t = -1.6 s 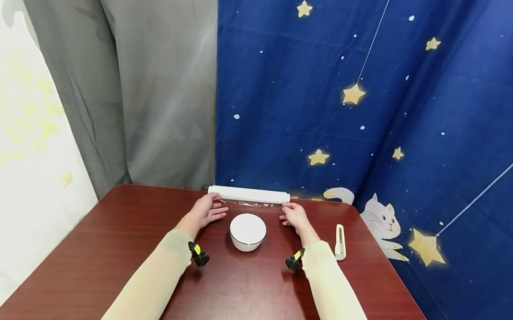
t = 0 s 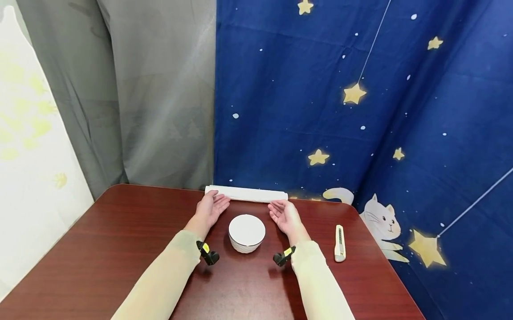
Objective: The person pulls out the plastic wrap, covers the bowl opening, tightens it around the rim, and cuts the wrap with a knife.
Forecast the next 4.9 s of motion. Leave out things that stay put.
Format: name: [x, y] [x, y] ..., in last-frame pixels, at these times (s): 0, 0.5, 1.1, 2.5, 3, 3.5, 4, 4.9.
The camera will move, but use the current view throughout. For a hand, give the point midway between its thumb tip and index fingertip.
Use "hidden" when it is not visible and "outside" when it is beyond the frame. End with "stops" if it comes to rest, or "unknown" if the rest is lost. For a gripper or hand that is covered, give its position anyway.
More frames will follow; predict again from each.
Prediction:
white roll of plastic wrap: [247, 195] [246, 196] [245, 199] [247, 198] [247, 200] [247, 201] [248, 202] [246, 210]
left hand: [215, 193] [212, 188] [216, 197] [215, 185] [215, 182] [214, 179] [209, 188] [208, 196]
right hand: [270, 201] [272, 195] [270, 203] [276, 189] [277, 185] [280, 181] [283, 183] [288, 201]

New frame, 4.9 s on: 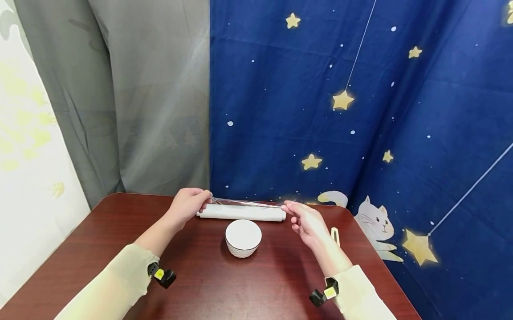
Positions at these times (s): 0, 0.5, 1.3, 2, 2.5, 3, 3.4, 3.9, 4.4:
left hand: [205, 200] [203, 205] [198, 231] [195, 255] [192, 269] [192, 273] [194, 265] [196, 257] [206, 242]
right hand: [283, 204] [283, 211] [280, 240] [278, 262] [277, 274] [274, 277] [274, 271] [272, 262] [265, 248]

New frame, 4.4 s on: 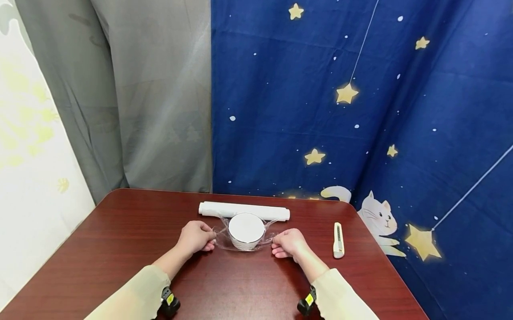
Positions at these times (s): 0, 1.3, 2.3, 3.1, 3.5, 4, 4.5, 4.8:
left hand: [209, 237] [224, 224] [222, 222] [230, 235] stops
right hand: [268, 243] [257, 231] [256, 231] [256, 235] [252, 241] [262, 230] [264, 216] [267, 219]

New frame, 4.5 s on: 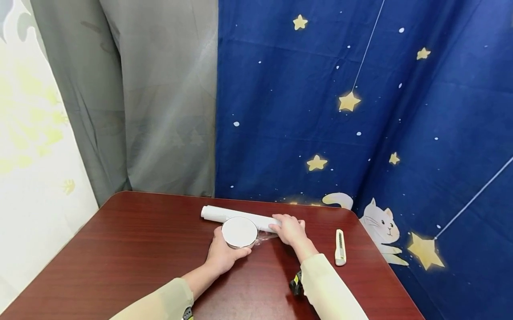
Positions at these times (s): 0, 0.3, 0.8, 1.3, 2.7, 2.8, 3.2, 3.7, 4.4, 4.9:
white roll of plastic wrap: [247, 218] [250, 220] [259, 220] [271, 230] [277, 241] stops
right hand: [266, 221] [269, 224] [277, 236] [280, 253] [277, 267] [278, 267] [279, 267] [279, 266] [266, 234] [268, 236]

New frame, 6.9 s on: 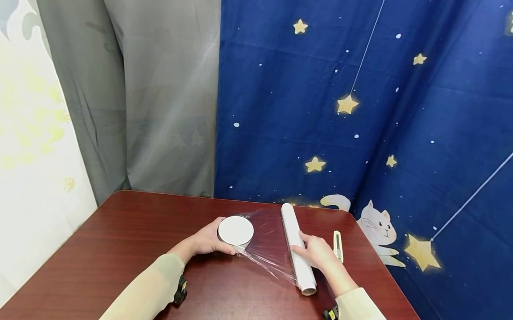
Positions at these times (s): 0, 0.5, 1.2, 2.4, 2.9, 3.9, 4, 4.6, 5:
cream utility knife: [337, 247] [337, 247] [337, 247] [337, 247] [337, 245] [334, 230] [335, 228] [330, 224] [328, 219]
right hand: [292, 240] [295, 240] [296, 241] [297, 244] [333, 245] [328, 233] [328, 232] [322, 229] [319, 221]

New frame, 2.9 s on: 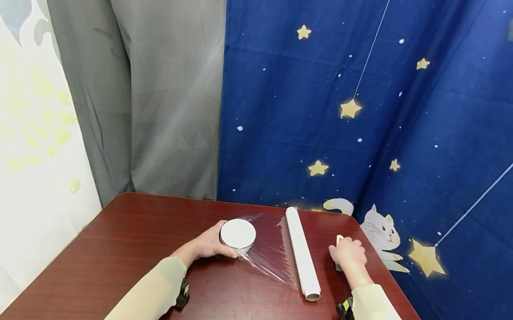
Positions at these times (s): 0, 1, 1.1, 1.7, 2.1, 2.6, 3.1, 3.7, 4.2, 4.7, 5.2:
cream utility knife: [340, 249] [337, 234] [338, 232] [333, 228] [331, 222] [328, 225] [330, 224] [333, 225] [330, 228] [329, 228] [316, 223]
left hand: [229, 240] [229, 240] [229, 240] [229, 240] [229, 240] [230, 240] [229, 240] [229, 240] [229, 240] [232, 213] [260, 207]
right hand: [336, 249] [330, 237] [330, 236] [325, 233] [322, 225] [318, 225] [321, 224] [322, 223] [322, 223] [319, 222] [308, 221]

